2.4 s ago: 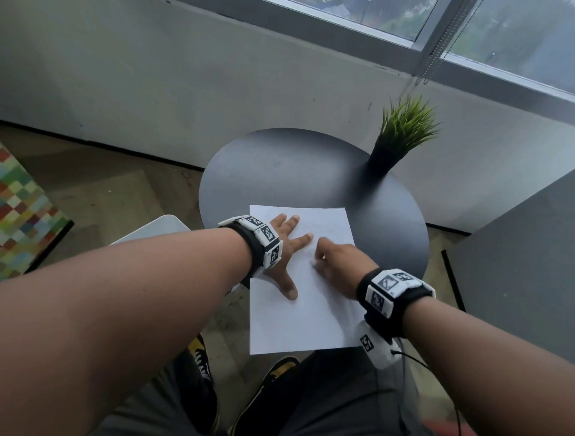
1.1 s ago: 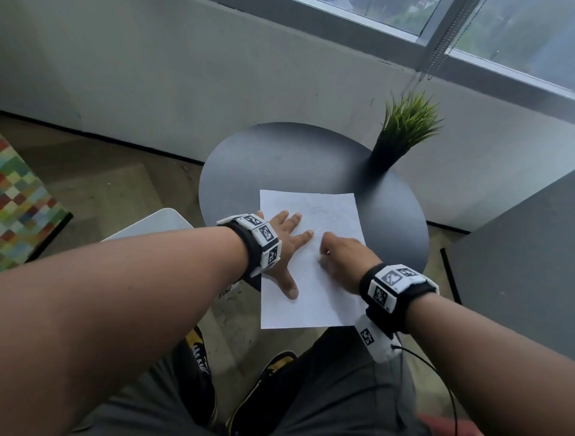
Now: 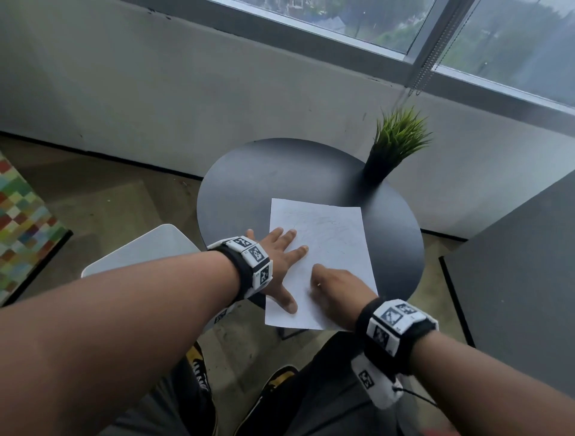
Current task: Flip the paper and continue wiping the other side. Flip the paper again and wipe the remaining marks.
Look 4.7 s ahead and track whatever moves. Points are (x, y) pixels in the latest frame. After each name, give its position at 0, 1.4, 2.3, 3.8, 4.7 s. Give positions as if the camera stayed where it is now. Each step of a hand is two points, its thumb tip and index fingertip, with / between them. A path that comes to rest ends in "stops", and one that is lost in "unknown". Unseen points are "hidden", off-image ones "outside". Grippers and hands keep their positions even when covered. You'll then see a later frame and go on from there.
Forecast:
white sheet of paper: (320, 263) (309, 228) (303, 253) (310, 289) (311, 295)
small white eraser: (315, 286) (372, 253) (372, 253) (292, 238) (286, 242)
left hand: (295, 309)/(305, 244) (268, 204)/(276, 206) (259, 238)/(260, 227) (272, 290)/(271, 226) (270, 298)/(274, 231)
right hand: (312, 287)/(320, 286) (355, 232)/(360, 230) (380, 236)/(372, 227) (289, 236)/(294, 236) (287, 237)/(291, 237)

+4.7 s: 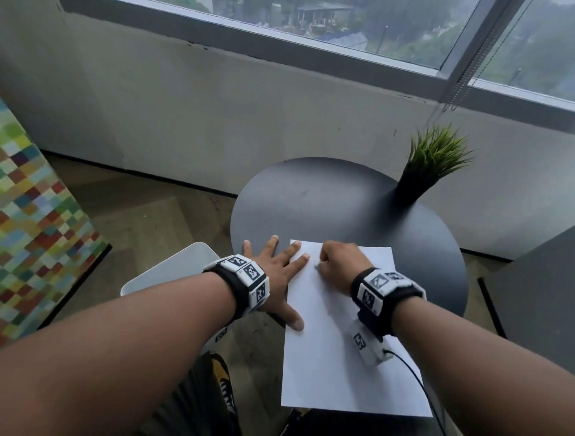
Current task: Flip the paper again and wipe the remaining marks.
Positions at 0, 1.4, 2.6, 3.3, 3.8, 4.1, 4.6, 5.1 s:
small white eraser: (319, 266) (327, 270) (330, 276) (322, 285) (333, 277) stops
left hand: (304, 326)/(306, 253) (296, 327)/(314, 258) (304, 328)/(320, 261) (303, 329)/(323, 262) (299, 333)/(323, 262) (297, 332)/(322, 262) (297, 332)/(320, 262) (320, 334)/(321, 261)
right hand: (320, 261)/(324, 261) (328, 266)/(331, 265) (330, 277)/(331, 274) (322, 290)/(321, 282) (331, 277)/(333, 273) (333, 277)/(336, 274) (317, 317)/(321, 312) (327, 319)/(330, 317)

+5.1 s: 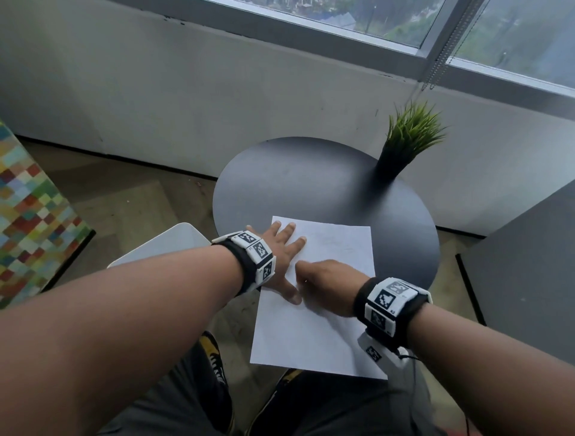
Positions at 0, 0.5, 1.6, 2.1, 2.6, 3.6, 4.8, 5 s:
white sheet of paper: (320, 295) (320, 294) (318, 295) (319, 294) (318, 294) (328, 275) (329, 266) (328, 265)
small white eraser: (315, 251) (316, 252) (313, 276) (323, 262) (328, 260) (339, 255) (326, 260) (317, 268)
left hand: (300, 301)/(302, 235) (300, 301)/(303, 236) (299, 306)/(318, 243) (302, 309)/(319, 242) (302, 309)/(323, 243) (309, 288)/(318, 244) (297, 308)/(315, 239) (298, 307)/(315, 239)
right hand: (306, 286)/(309, 284) (315, 248)/(319, 244) (314, 282)/(316, 280) (323, 259)/(327, 258) (311, 290)/(310, 287) (338, 253)/(345, 255) (327, 258)/(331, 256) (308, 281)/(312, 279)

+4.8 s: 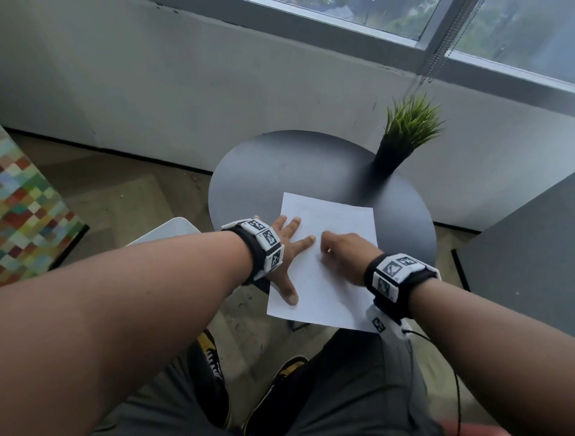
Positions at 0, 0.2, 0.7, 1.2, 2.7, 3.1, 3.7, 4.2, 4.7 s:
white sheet of paper: (326, 261) (325, 260) (331, 258) (330, 259) (327, 281) (322, 308) stops
small white eraser: (323, 254) (314, 263) (289, 285) (322, 257) (382, 241) (348, 261) (335, 246) (326, 258) (331, 243)
left hand: (294, 303)/(312, 234) (295, 302)/(312, 233) (285, 297)/(293, 232) (283, 300)/(293, 232) (296, 281)/(284, 263) (327, 287)/(332, 233) (315, 293)/(332, 228) stops
right hand: (324, 253)/(328, 250) (305, 276)/(309, 274) (290, 284)/(299, 280) (321, 255)/(327, 253) (382, 242)/(384, 242) (345, 259)/(348, 261) (336, 246)/(339, 244) (329, 261)/(329, 258) (334, 242)/(337, 241)

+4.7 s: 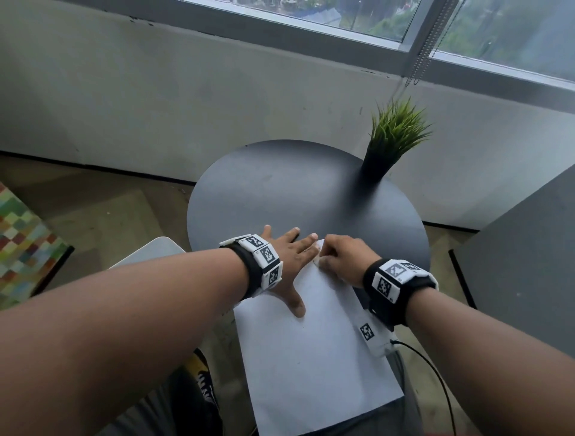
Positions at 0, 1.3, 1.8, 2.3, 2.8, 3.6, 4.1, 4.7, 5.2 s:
small white eraser: (318, 261) (322, 274) (318, 283) (314, 293) (297, 283) (311, 260) (315, 259) (320, 257) (288, 271)
left hand: (304, 315)/(317, 243) (298, 321)/(312, 247) (298, 322)/(312, 248) (297, 320)/(301, 247) (296, 322)/(303, 247) (297, 321)/(303, 244) (296, 321)/(303, 246) (293, 321)/(301, 246) (282, 317)/(293, 247)
right hand: (321, 259)/(325, 258) (324, 276)/(324, 274) (327, 276)/(333, 275) (316, 286)/(322, 284) (302, 278)/(297, 275) (314, 256)/(317, 255) (295, 300)/(292, 294) (320, 255)/(325, 255) (293, 268)/(288, 265)

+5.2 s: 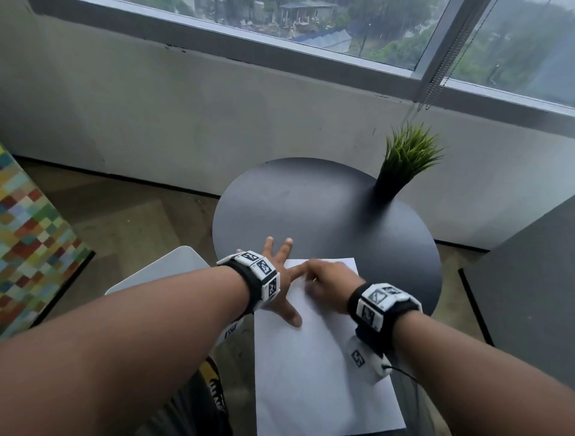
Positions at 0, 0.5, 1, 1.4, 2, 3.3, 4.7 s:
small white eraser: (307, 282) (315, 270) (316, 270) (311, 276) (312, 270) (322, 281) (298, 292)
left hand: (301, 326)/(311, 260) (300, 326)/(312, 259) (300, 328)/(312, 259) (301, 330)/(313, 259) (302, 331)/(313, 260) (302, 331)/(312, 259) (300, 330)/(288, 267)
right hand: (312, 279)/(307, 277) (319, 269)/(323, 270) (317, 268)/(321, 265) (312, 272)/(316, 273) (309, 269)/(315, 275) (323, 277)/(328, 277) (296, 290)/(300, 288)

